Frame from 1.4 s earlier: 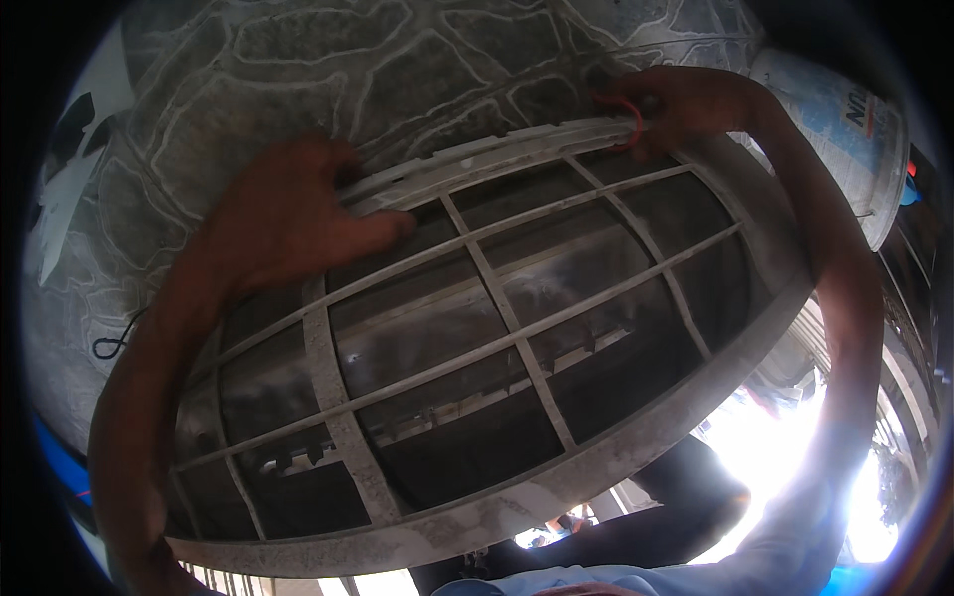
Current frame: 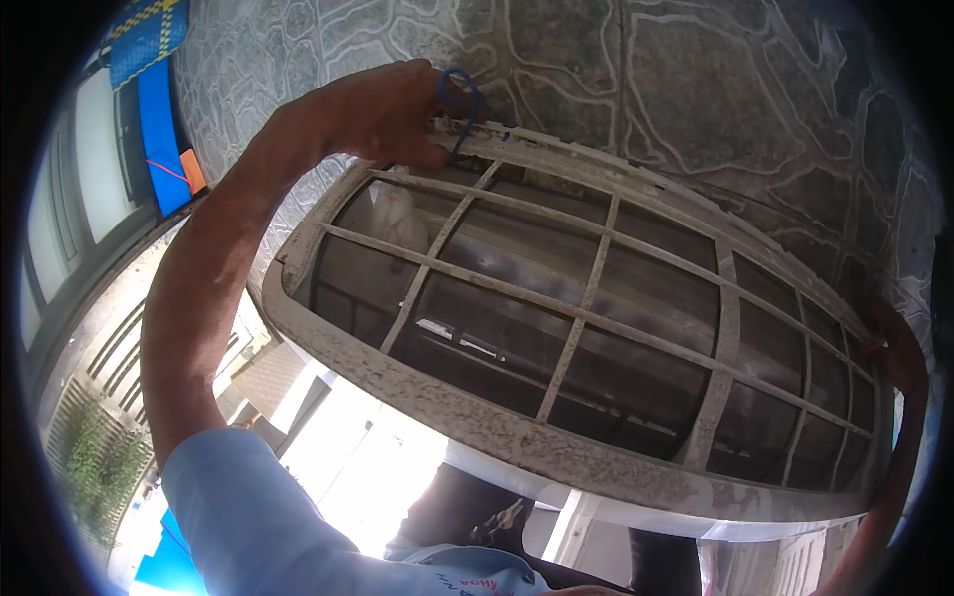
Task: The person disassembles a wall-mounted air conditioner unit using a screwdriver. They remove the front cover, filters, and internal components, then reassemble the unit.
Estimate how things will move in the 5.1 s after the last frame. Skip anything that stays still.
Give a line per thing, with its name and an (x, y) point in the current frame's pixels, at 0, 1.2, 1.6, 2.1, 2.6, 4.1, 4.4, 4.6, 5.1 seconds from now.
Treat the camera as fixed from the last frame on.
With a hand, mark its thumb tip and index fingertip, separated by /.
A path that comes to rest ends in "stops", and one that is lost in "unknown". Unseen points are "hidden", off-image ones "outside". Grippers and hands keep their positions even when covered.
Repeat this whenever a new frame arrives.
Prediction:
white air conditioner indoor unit: (581, 328) (560, 318) (552, 318) (565, 320) (557, 323) (536, 329) (552, 341) (555, 365) (652, 389)
left hand: (437, 157)/(472, 119) (386, 139)/(398, 122) (374, 128)/(388, 115) (410, 116)/(400, 123) (411, 101)/(412, 96) (407, 107)/(406, 106) (409, 104)/(414, 98) (274, 255)/(328, 204) (276, 319)/(301, 290)
right hand: (871, 359)/(873, 305) (865, 360)/(867, 314) (867, 363)/(869, 322) (862, 355)/(865, 321) (856, 357)/(859, 319) (529, 152)/(550, 167) (621, 179)/(631, 169) (885, 338)/(879, 298) (838, 491)/(851, 477)

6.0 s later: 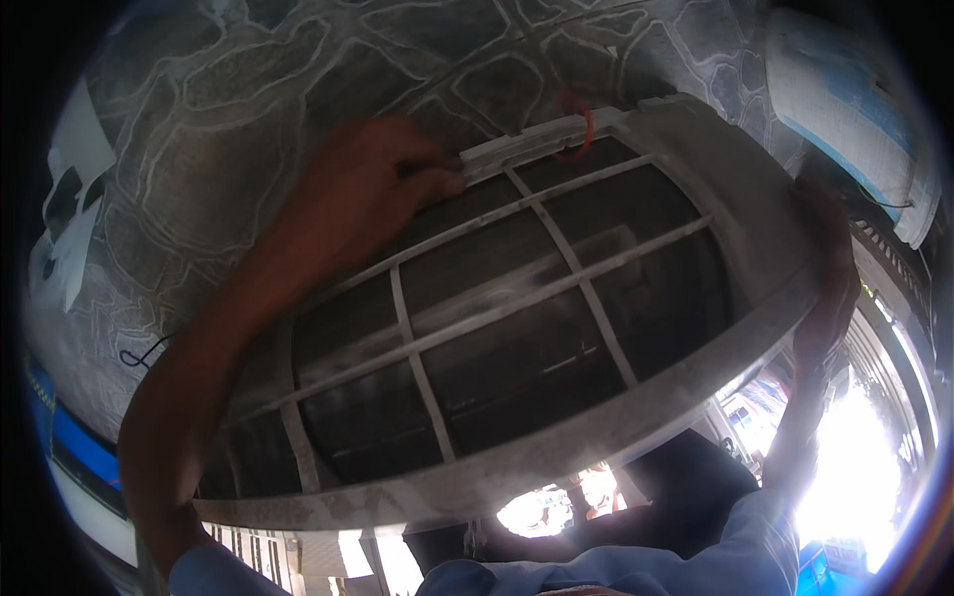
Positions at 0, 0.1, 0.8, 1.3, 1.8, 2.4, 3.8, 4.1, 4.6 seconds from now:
white air conditioner indoor unit: (499, 335) (513, 317) (620, 277) (479, 374) (454, 362) (435, 380) (519, 492) (578, 481) (586, 460)
left hand: (443, 179)/(442, 168) (448, 176)/(453, 160) (444, 188)/(458, 166) (285, 282)/(294, 255) (297, 276)/(312, 247) (263, 304)/(262, 255) (266, 478)/(237, 417) (260, 474)/(230, 423) (273, 487)/(231, 430)
right hand: (832, 235)/(801, 184) (822, 231)/(797, 190) (822, 242)/(787, 189) (821, 282)/(809, 245) (829, 248)/(835, 216) (518, 195)/(502, 138) (656, 407)/(650, 318) (743, 386)/(753, 274) (713, 342)/(719, 279)

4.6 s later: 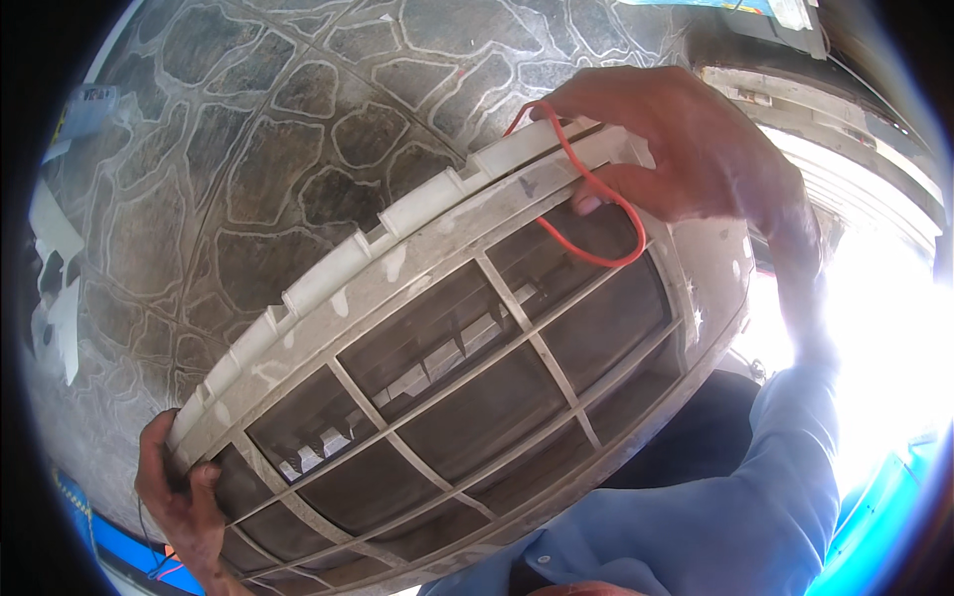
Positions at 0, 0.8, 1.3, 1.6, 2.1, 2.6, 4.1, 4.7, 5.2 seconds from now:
white air conditioner indoor unit: (470, 372) (537, 301) (538, 303) (477, 280) (357, 229) (365, 303) (518, 229) (422, 159) (488, 153)
left hand: (207, 469)/(173, 421) (204, 456)/(180, 421) (178, 435)/(150, 389) (156, 342)/(158, 310) (118, 268)/(120, 251) (262, 344)/(185, 246) (614, 16)/outside outside outside
right hand: (582, 186)/(543, 116) (702, 165)/(663, 56) (808, 298)/(751, 204) (766, 106)/(685, 86) (625, 11)/(580, 24) (589, 276)/(581, 235) (577, 200)/(570, 145) (620, 130)/(603, 100) (581, 84)/(512, 57)

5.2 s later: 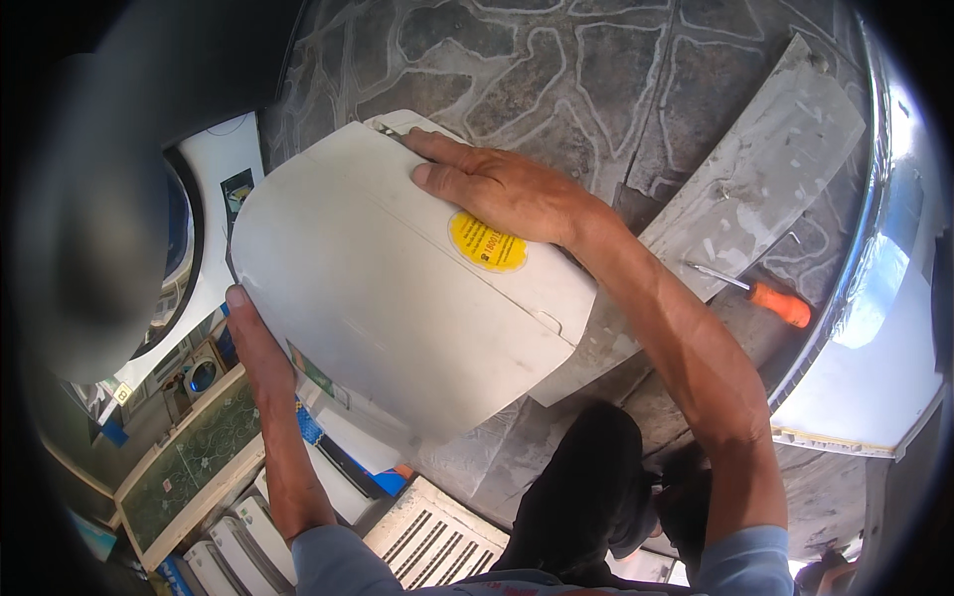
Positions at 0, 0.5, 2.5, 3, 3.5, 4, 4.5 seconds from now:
white air conditioner indoor unit: (402, 283) (404, 285) (407, 394) (412, 388) (421, 388) (442, 383) (412, 366)
left hand: (227, 289)/(252, 271) (234, 276)/(264, 252) (343, 437)/(348, 422) (343, 439)/(350, 429) (431, 426)/(420, 420) (434, 414)/(422, 407) (440, 425)/(425, 422)
right hand: (421, 169)/(426, 146) (380, 123)/(381, 115) (356, 391)/(344, 235) (318, 242)/(271, 255) (509, 384)/(479, 379) (517, 340)/(504, 329) (534, 304)/(521, 288)

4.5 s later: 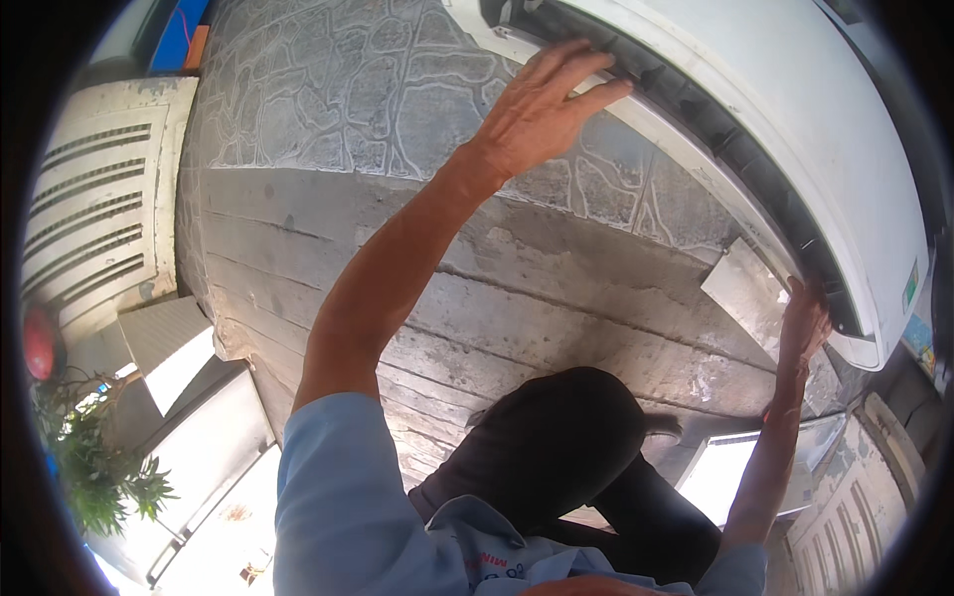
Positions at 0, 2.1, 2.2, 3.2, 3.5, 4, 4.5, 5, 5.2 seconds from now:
white air conditioner indoor unit: (760, 134) (739, 70) (739, 53) (696, 68) (691, 51) outside outside outside outside
left hand: (585, 100)/(607, 78) (628, 90)/(634, 61) (627, 92)/(638, 63) (524, 61)/(491, 56) (530, 73)/(472, 45) (516, 86)/(481, 56) (501, 74)/(489, 53) (473, 71)/(494, 49) (451, 64)/(491, 56)

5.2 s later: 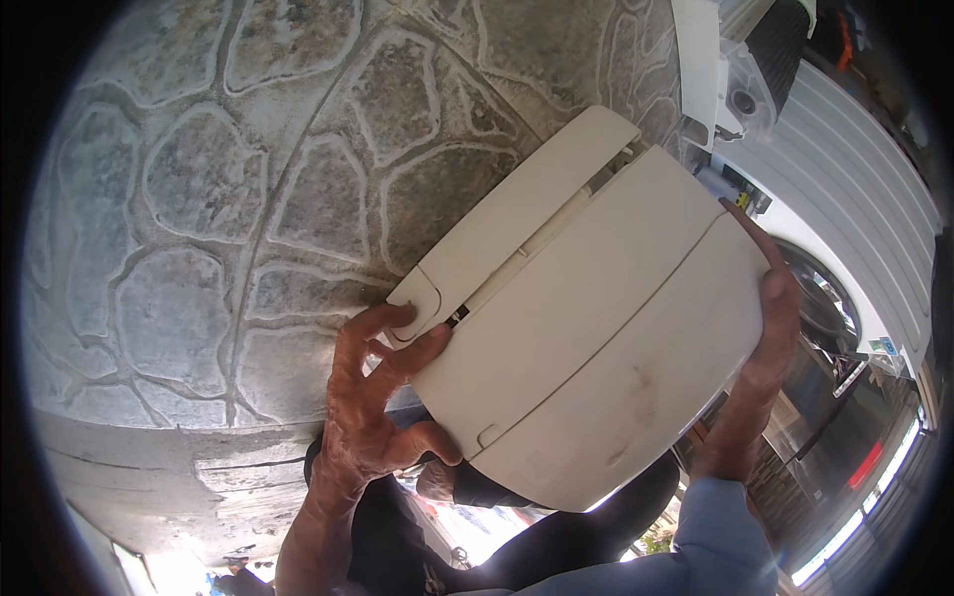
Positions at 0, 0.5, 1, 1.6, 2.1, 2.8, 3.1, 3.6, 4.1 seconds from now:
white air conditioner indoor unit: (589, 320) (584, 322) (547, 325) (517, 315) (625, 292) (644, 268) (640, 282) (590, 326) (605, 321)
left hand: (469, 467)/(438, 333) (473, 404)/(441, 312) (345, 449)/(301, 383) (305, 475)/(274, 425) outside outside outside (469, 0)/outside (573, 202)/(542, 147)
right hand: (785, 273)/(731, 208) (697, 199)/(678, 173) (640, 217)/(615, 182) (638, 223)/(618, 200) (636, 199)/(611, 177) (615, 195)/(615, 181) (616, 198)/(612, 181) (593, 192)/(590, 164) (592, 201)/(587, 179)

